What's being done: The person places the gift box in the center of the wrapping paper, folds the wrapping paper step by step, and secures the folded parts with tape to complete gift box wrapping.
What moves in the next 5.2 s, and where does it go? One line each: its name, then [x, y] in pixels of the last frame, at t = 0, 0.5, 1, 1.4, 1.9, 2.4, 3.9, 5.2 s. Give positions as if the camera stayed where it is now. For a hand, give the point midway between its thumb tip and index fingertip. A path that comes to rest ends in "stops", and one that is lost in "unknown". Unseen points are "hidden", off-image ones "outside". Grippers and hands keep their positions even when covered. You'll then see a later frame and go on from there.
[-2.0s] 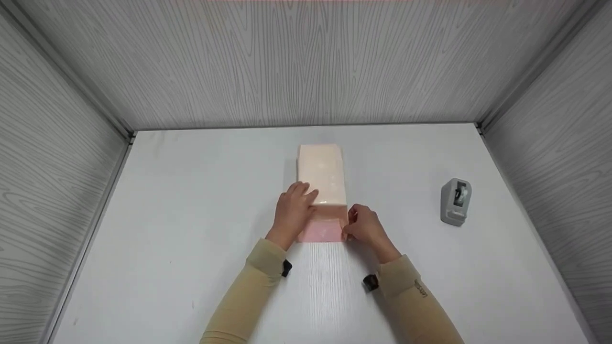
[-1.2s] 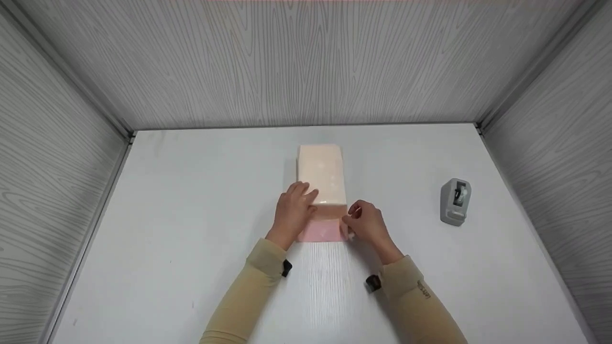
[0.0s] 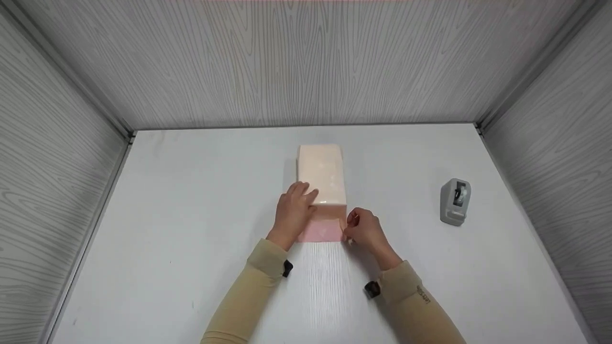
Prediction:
right hand: [344, 223] [334, 221] [330, 225] [329, 228] [328, 230] [330, 229] [328, 232] [339, 197]

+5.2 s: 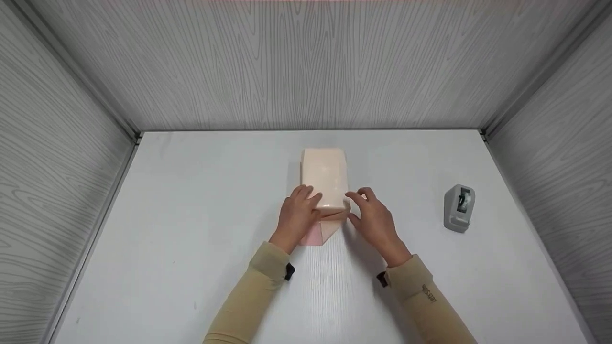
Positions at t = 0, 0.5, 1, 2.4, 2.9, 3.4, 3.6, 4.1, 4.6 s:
left hand: [317, 198] [316, 198] [317, 198] [299, 212] [299, 211] [296, 216] [299, 218] [300, 221] [298, 211]

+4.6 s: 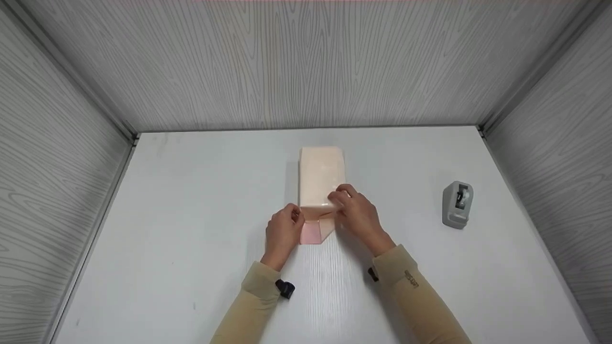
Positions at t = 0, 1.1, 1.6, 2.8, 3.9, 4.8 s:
left hand: [297, 210] [296, 225] [298, 226] [310, 229] stops

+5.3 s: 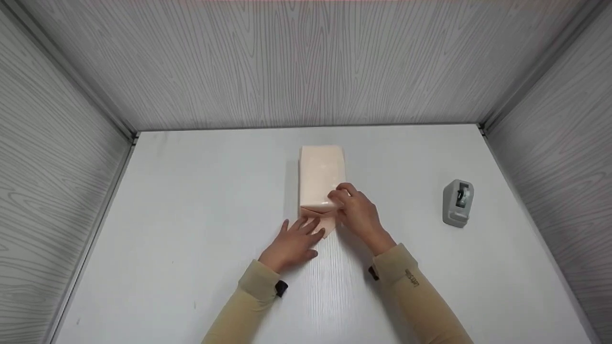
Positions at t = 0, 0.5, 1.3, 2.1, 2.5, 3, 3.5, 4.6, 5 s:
left hand: [317, 238] [321, 243] [320, 245] [314, 238] [313, 239] [314, 242] [319, 235] [327, 223] [327, 217]

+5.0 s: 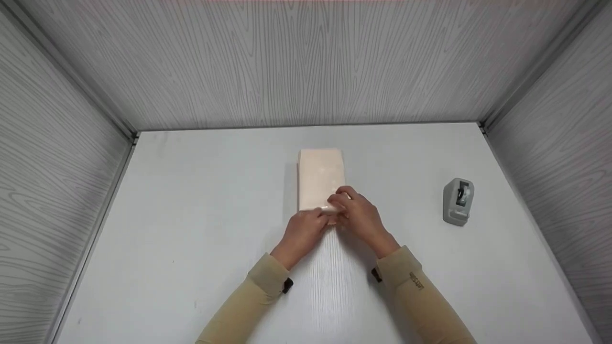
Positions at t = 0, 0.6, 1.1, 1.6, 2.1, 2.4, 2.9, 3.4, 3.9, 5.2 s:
left hand: [327, 216] [325, 209] [323, 208] [319, 203] [308, 200] [310, 203] stops

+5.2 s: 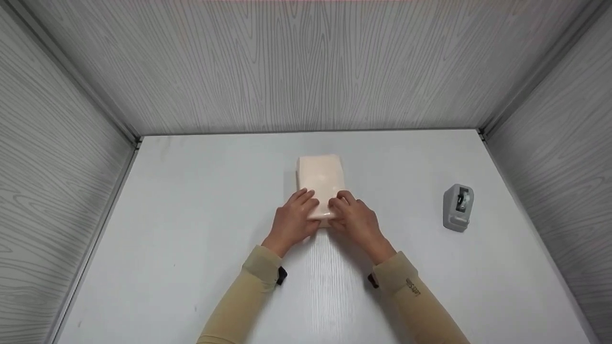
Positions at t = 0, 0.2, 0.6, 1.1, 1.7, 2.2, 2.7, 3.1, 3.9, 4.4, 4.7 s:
strip of clear tape: hidden hidden hidden hidden [461, 214] [461, 213] [461, 213] [461, 214] [461, 222] stops
right hand: [326, 209] [329, 212] [373, 208] [452, 202] [460, 211] [459, 210] unknown

